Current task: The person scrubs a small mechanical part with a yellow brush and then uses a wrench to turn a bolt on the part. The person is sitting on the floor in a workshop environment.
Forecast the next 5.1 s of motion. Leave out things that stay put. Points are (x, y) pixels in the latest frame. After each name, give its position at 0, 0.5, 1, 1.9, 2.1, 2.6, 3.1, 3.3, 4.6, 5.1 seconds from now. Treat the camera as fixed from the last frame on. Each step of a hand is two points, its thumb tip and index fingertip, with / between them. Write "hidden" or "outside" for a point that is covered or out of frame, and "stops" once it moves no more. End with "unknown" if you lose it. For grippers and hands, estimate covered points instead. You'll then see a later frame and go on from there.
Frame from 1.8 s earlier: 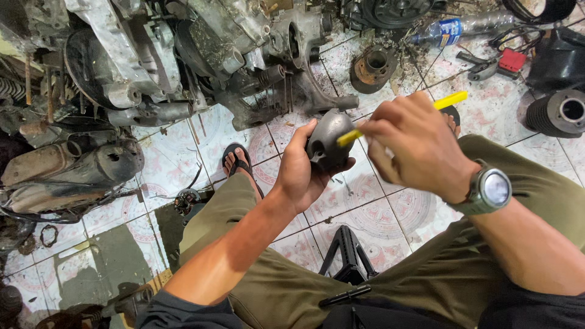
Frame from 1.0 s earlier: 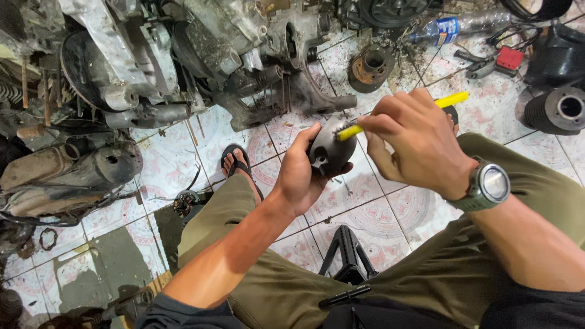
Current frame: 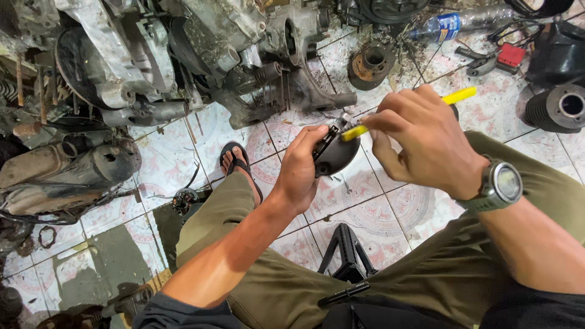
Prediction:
yellow brush: (409, 113) (390, 135) (409, 116) (388, 135) (400, 120) (392, 130) (401, 118) (401, 118) (393, 130) (425, 102)
right hand: (379, 131)/(369, 124) (359, 150)/(351, 148) (378, 131)/(369, 128) (353, 167)/(344, 151) (368, 138)/(360, 139) (361, 155)/(352, 147) (376, 135)/(364, 138) (372, 138)/(362, 142) (362, 159)/(350, 142) (394, 118)/(385, 119)

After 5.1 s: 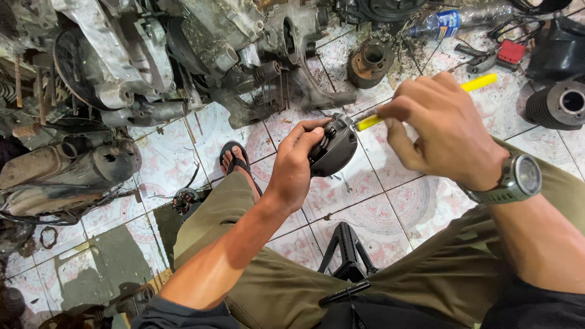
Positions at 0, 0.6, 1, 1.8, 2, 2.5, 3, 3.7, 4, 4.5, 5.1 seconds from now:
yellow brush: (426, 102) (421, 104) (411, 109) (404, 115) (410, 111) (411, 111) (403, 125) (408, 112) (410, 111) (394, 128) (396, 129)
left hand: (319, 131)/(330, 124) (328, 134)/(331, 119) (327, 132)/(332, 114) (326, 138)/(339, 121) (325, 137)/(339, 120) (325, 140)/(341, 122) (328, 142)/(342, 124) (323, 140)/(338, 123) (321, 139)/(335, 123) (316, 135)/(330, 120) (314, 132)/(327, 119)
right hand: (395, 119)/(386, 119) (395, 121)/(383, 117) (395, 128)/(379, 124) (377, 134)/(369, 130) (391, 130)/(377, 128) (392, 129)/(379, 130) (379, 144)/(368, 144) (386, 134)/(378, 132) (386, 131)/(378, 130) (370, 149)/(359, 147) (367, 151)/(353, 150)

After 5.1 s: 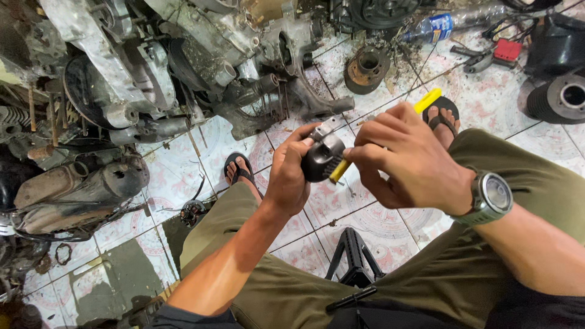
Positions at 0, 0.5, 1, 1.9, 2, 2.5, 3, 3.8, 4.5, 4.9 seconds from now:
yellow brush: (385, 135) (402, 116) (388, 135) (388, 138) (388, 134) (399, 121) (388, 134) (403, 121) (400, 121) (400, 108)
left hand: (309, 141)/(321, 128) (308, 142)/(318, 128) (308, 140)/(315, 128) (310, 141)/(320, 143) (309, 139)/(318, 138) (308, 139)/(319, 138) (307, 138)/(326, 135) (306, 137)/(324, 136) (305, 134)/(329, 134) (298, 122)/(332, 129)
right hand: (359, 157)/(344, 158) (371, 144)/(359, 138) (357, 180)/(341, 153) (358, 170)/(344, 152) (356, 180)/(341, 155) (368, 147)/(357, 140) (357, 166)/(344, 155) (367, 144)/(355, 139) (364, 153)/(351, 143) (382, 119)/(373, 119)

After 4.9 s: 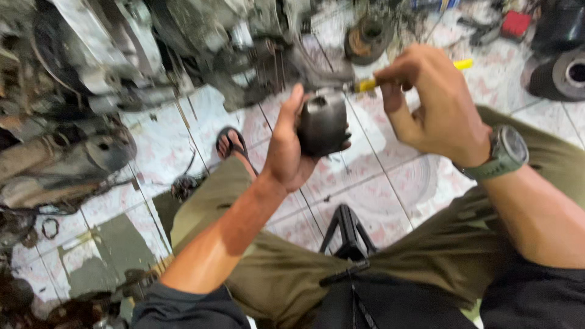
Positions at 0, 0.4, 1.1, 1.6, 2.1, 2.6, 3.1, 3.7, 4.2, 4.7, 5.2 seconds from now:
dark domed metal mechanical part: (323, 122) (343, 125) (326, 161) (323, 166) (321, 180) (324, 185) (326, 187) (328, 188) (326, 184) (324, 180) (324, 178)
yellow brush: (414, 76) (384, 79) (368, 151) (348, 147) (372, 185) (369, 189) (367, 186) (367, 177) (369, 158) (370, 157) (360, 155)
hex bit socket: hidden hidden hidden hidden (358, 172) (353, 178) (353, 170) (353, 172) (351, 166) (349, 163) (348, 160)
left hand: (300, 91)/(337, 100) (344, 111)/(351, 103) (349, 182)/(328, 143) (342, 189)/(327, 147) (336, 202)/(327, 161) (338, 204)/(330, 168) (337, 208)/(333, 171) (337, 209)/(333, 172) (335, 207)/(329, 167) (335, 203)/(328, 165) (335, 198)/(327, 160)
right hand: (393, 89)/(383, 88) (389, 77)/(392, 75) (352, 147)/(353, 141) (345, 143)/(346, 138) (364, 178)/(363, 171) (356, 182)/(355, 172) (357, 175)/(359, 164) (358, 170)/(367, 181) (365, 159)/(363, 142) (375, 160)/(370, 161) (357, 159)/(362, 158)

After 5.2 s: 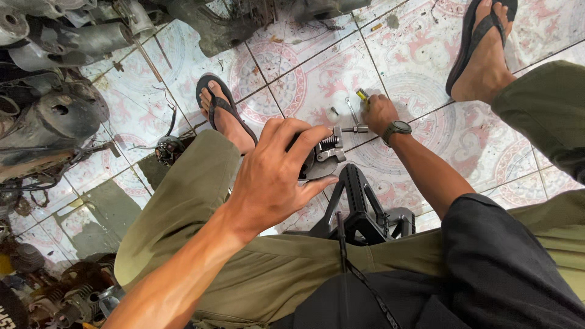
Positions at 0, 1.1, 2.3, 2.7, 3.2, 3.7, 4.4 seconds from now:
dark domed metal mechanical part: (323, 154) (324, 156) (335, 164) (334, 166) (337, 166) (337, 172) (336, 161)
yellow brush: (369, 106) (370, 126) stops
hex bit socket: (357, 129) (358, 131) (373, 138) (372, 138) (369, 128) (365, 125) (362, 123)
metal ratchet wrench: hidden hidden (400, 129) (391, 143) (391, 138) (385, 133) (389, 146)
left hand: (337, 180)/(327, 130) (338, 185)/(327, 135) (353, 193)/(342, 139) (356, 196)/(340, 139) (362, 198)/(341, 138) (365, 198)/(358, 129) (363, 188)/(339, 124)
right hand: (364, 106)/(370, 104) (361, 119)/(359, 118) (395, 146)/(399, 125) (387, 152)/(388, 128) (388, 140)/(388, 125) (385, 143)/(383, 109) (392, 150)/(388, 142)

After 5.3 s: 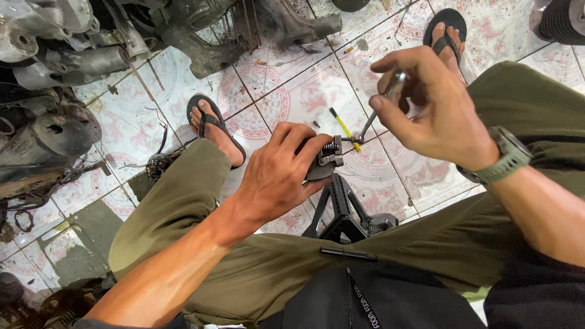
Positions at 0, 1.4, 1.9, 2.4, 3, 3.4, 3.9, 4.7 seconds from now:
dark domed metal mechanical part: (323, 158) (320, 156) (311, 140) (310, 140) (328, 155) (301, 126) (326, 157) (307, 132)
hex bit socket: (352, 139) (348, 141) (332, 112) (326, 113) (355, 136) (316, 96) (350, 141) (321, 102)
metal ratchet wrench: (378, 108) (378, 123) (358, 122) (352, 135) (377, 119) (346, 123) (380, 127) (346, 132)
left hand: (329, 177)/(326, 139) (328, 178)/(327, 141) (328, 159)/(313, 115) (324, 161)/(310, 116) (337, 177)/(335, 136) (321, 146)/(298, 107) (331, 177)/(333, 141) (329, 149)/(306, 112)
right hand: (375, 99)/(380, 71) (383, 103)/(380, 102) (361, 107)/(364, 137) (362, 152)/(354, 146) (378, 93)/(377, 108) (352, 143)/(345, 106) (386, 120)/(372, 113) (354, 152)/(349, 129)

